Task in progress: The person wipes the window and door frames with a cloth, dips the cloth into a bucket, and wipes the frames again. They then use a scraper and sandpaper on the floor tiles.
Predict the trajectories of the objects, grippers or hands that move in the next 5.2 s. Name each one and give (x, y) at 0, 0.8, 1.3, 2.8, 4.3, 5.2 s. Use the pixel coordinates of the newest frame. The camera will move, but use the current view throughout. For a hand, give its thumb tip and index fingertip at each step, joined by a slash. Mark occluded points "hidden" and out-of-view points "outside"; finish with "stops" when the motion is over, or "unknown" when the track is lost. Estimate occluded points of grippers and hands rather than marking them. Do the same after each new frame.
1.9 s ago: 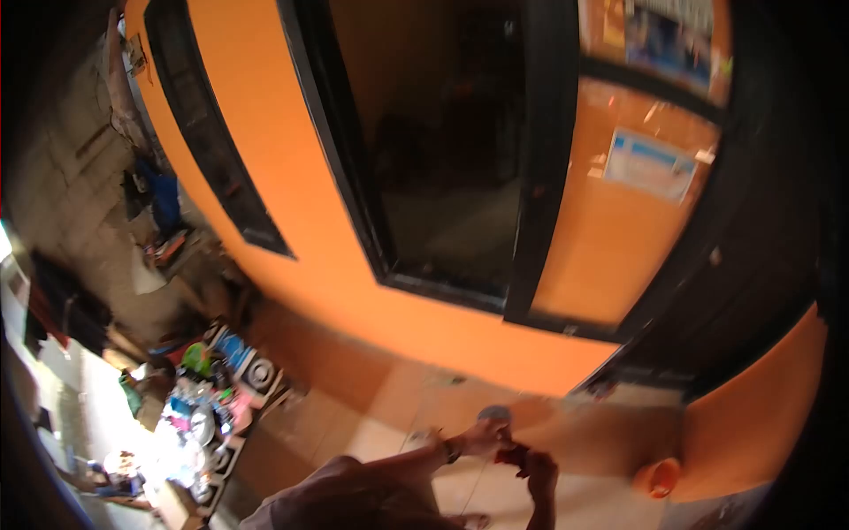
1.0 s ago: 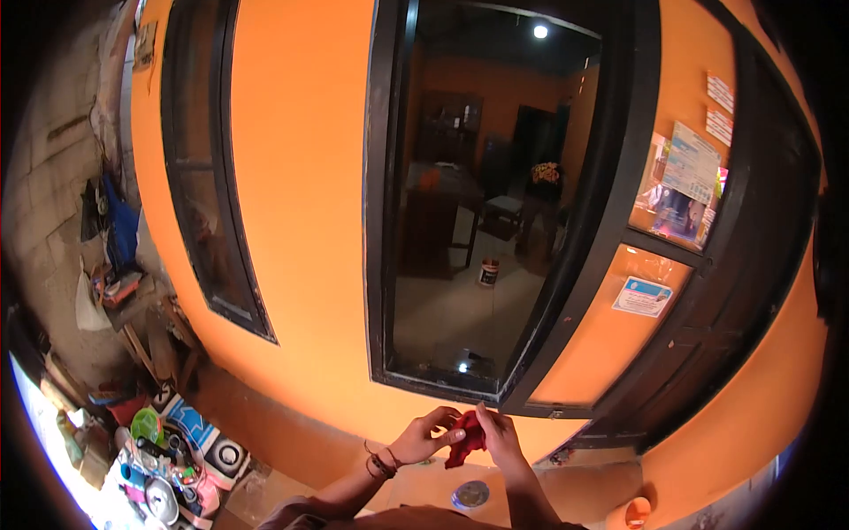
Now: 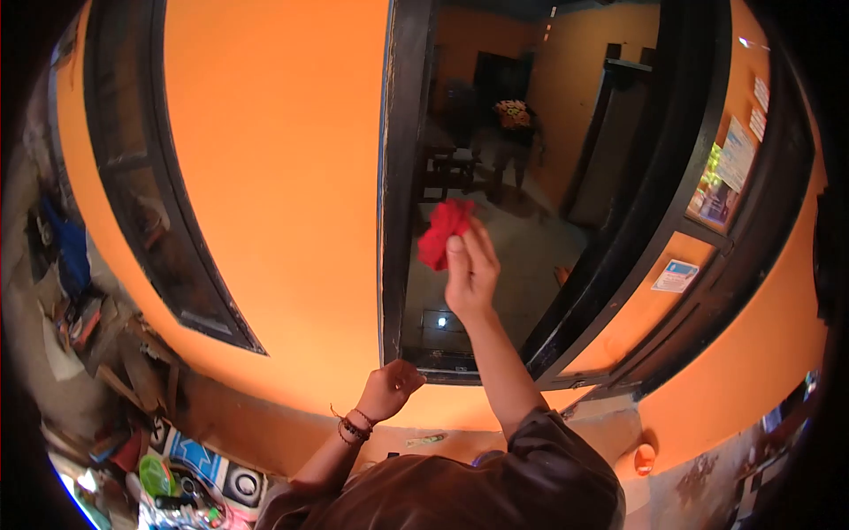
red and white cloth: (444, 232) (431, 118) (421, 51) hidden (388, 208) (409, 313)
left hand: (424, 376)/(414, 373) (417, 347)/(408, 337) (417, 302)/(408, 293) (426, 258)/(418, 235) (358, 378)/(355, 367) (354, 391)/(355, 383)
right hand: (455, 237)/(455, 216) outside (416, 57)/(434, 35) unknown

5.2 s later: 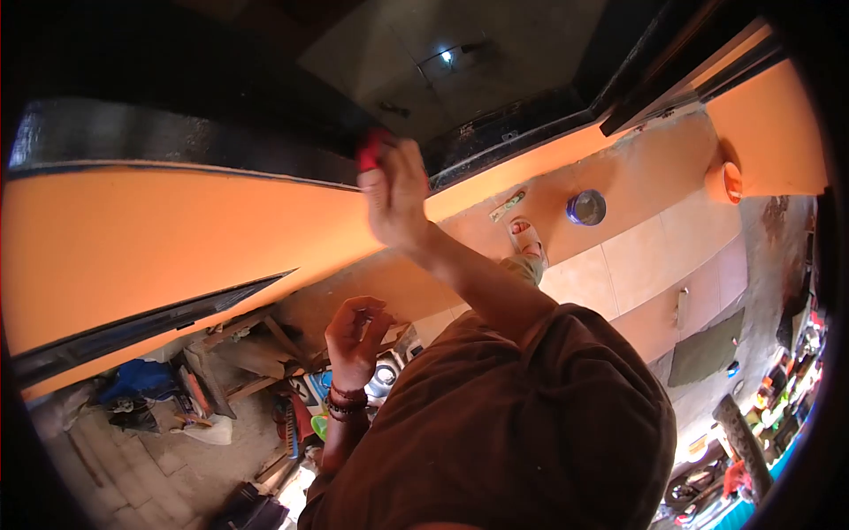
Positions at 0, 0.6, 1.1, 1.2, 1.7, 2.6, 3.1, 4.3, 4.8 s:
red and white cloth: (373, 150) (166, 97) (57, 103) hidden (200, 131) (404, 168) (414, 183) (449, 241) (467, 256)
left hand: (386, 314)/(381, 301) (398, 287)/(392, 274) (410, 283)/(406, 268) (414, 287)/(410, 273) (423, 310)/(416, 295) (441, 325)/(439, 314) (451, 318)/(447, 306) (457, 255)/(447, 235) (453, 231)/(455, 237)
right hand: (359, 168)/(371, 149) (175, 107)/(181, 63) unknown

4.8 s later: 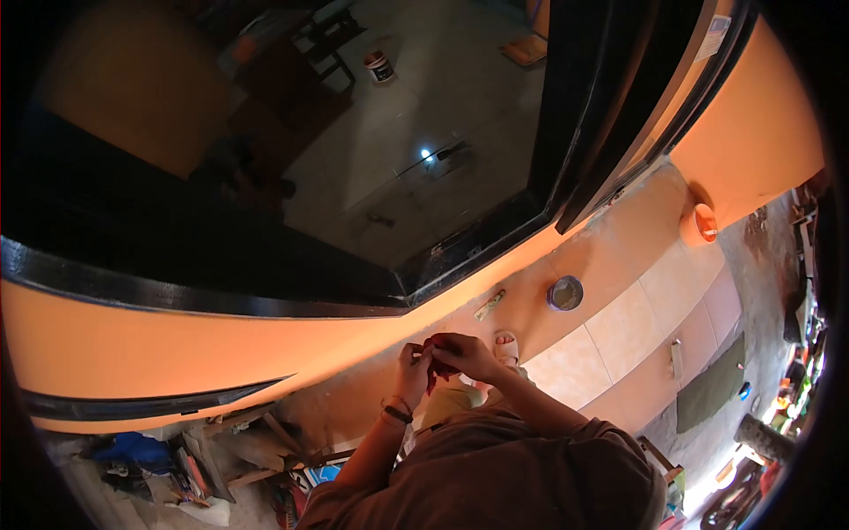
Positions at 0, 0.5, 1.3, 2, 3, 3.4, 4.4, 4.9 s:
red and white cloth: (439, 363) (441, 330) (404, 292) (411, 290) (435, 336) (426, 295) (399, 271) (309, 239)
left hand: (426, 343)/(429, 348) (418, 356)/(412, 353) (393, 376)/(388, 380) (409, 372)/(408, 375) (415, 373)/(412, 376) (413, 376)/(409, 381) (423, 372)/(423, 375) (408, 366)/(409, 370)
right hand: (436, 350)/(432, 338) (446, 315)/(447, 314) (409, 304)/(404, 293) (415, 307)/(407, 296) (438, 332)/(432, 328) (413, 308)/(407, 294) (407, 285)/(394, 268) (316, 251)/(311, 233)

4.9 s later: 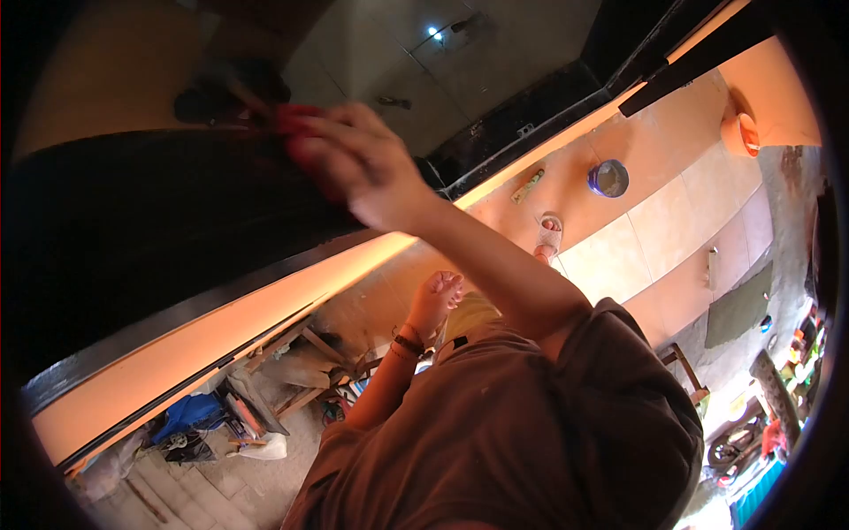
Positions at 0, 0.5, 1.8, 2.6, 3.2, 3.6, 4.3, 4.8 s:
red and white cloth: (305, 139) (80, 184) hidden (512, 251) (695, 435) (759, 369) hidden hidden
left hand: (457, 276)/(458, 280) (424, 286)/(427, 292) (431, 428)/(396, 426) (467, 262)/(513, 249) (714, 419)/(709, 399) (763, 349)/(761, 349) unknown
right hand: (318, 155)/(306, 130) (122, 248)/(92, 157) unknown

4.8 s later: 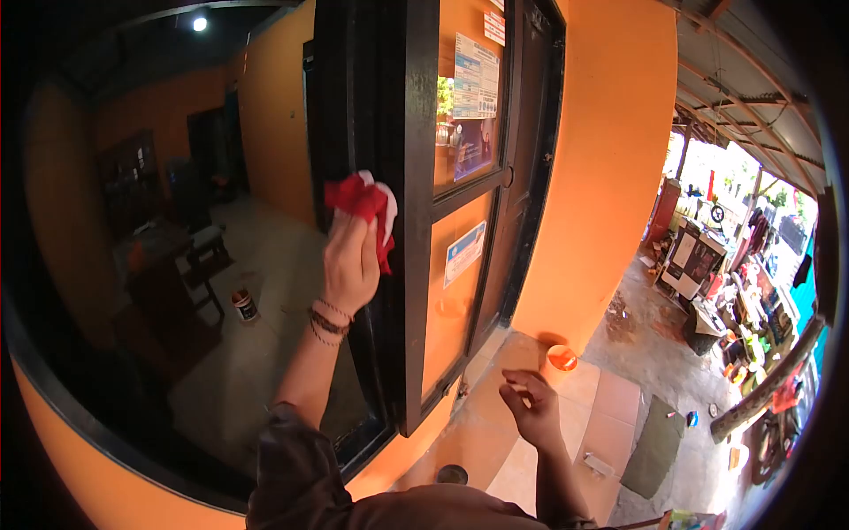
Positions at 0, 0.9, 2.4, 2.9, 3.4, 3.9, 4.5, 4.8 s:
red and white cloth: (363, 208) (344, 183) (366, 150) outside (365, 75) (409, 404) (322, 308) (335, 219)
left hand: (368, 220)/(370, 191) (353, 177)/(350, 168) (366, 140)/(365, 133) outside (374, 73)/(372, 58) (384, 381)/(393, 382) (320, 308)/(303, 286) (339, 226)/(328, 202)
right hand: (504, 386)/(507, 371) (459, 405)/(461, 398) (452, 402)/(453, 396) (466, 387)/(466, 381) (472, 393)/(470, 386) (428, 406)/(421, 373) (415, 395)/(409, 374) (457, 388)/(453, 375)

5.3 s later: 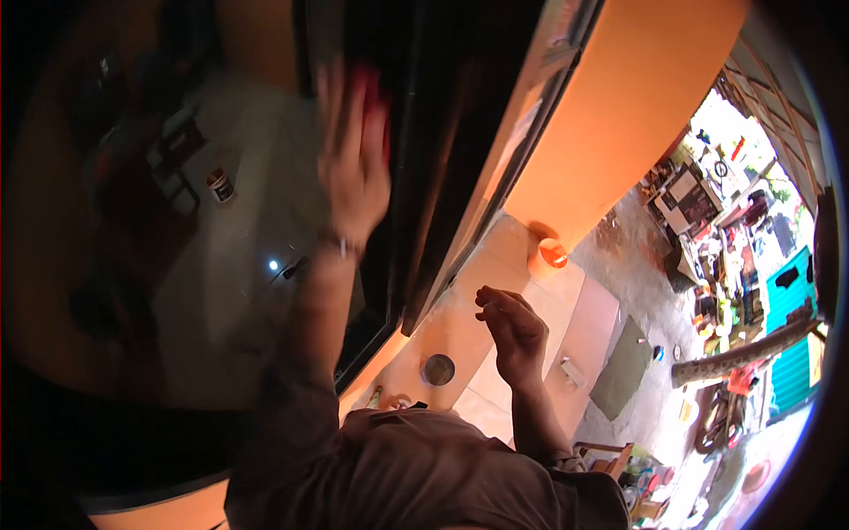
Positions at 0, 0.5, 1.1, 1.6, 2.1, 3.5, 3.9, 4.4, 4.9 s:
red and white cloth: (369, 103) (405, 107) (537, 328) (573, 318) (581, 299) (569, 333) (561, 318) (588, 263) (571, 268)
left hand: (374, 113)/(361, 70) (410, 117)/(403, 66) (534, 313)/(538, 318) (549, 299)/(553, 299) (547, 292)/(543, 291) (551, 340)/(555, 332) (564, 315)/(553, 309) (544, 270)/(534, 275) (545, 259)/(542, 263)
right hand: (489, 306)/(485, 288) (508, 302)/(503, 289) (536, 331)/(537, 309) (592, 299)/(580, 310) (601, 279)/(594, 289) (575, 320)/(567, 307) (554, 304)/(547, 304) (587, 243)/(577, 257) (582, 235)/(570, 248)

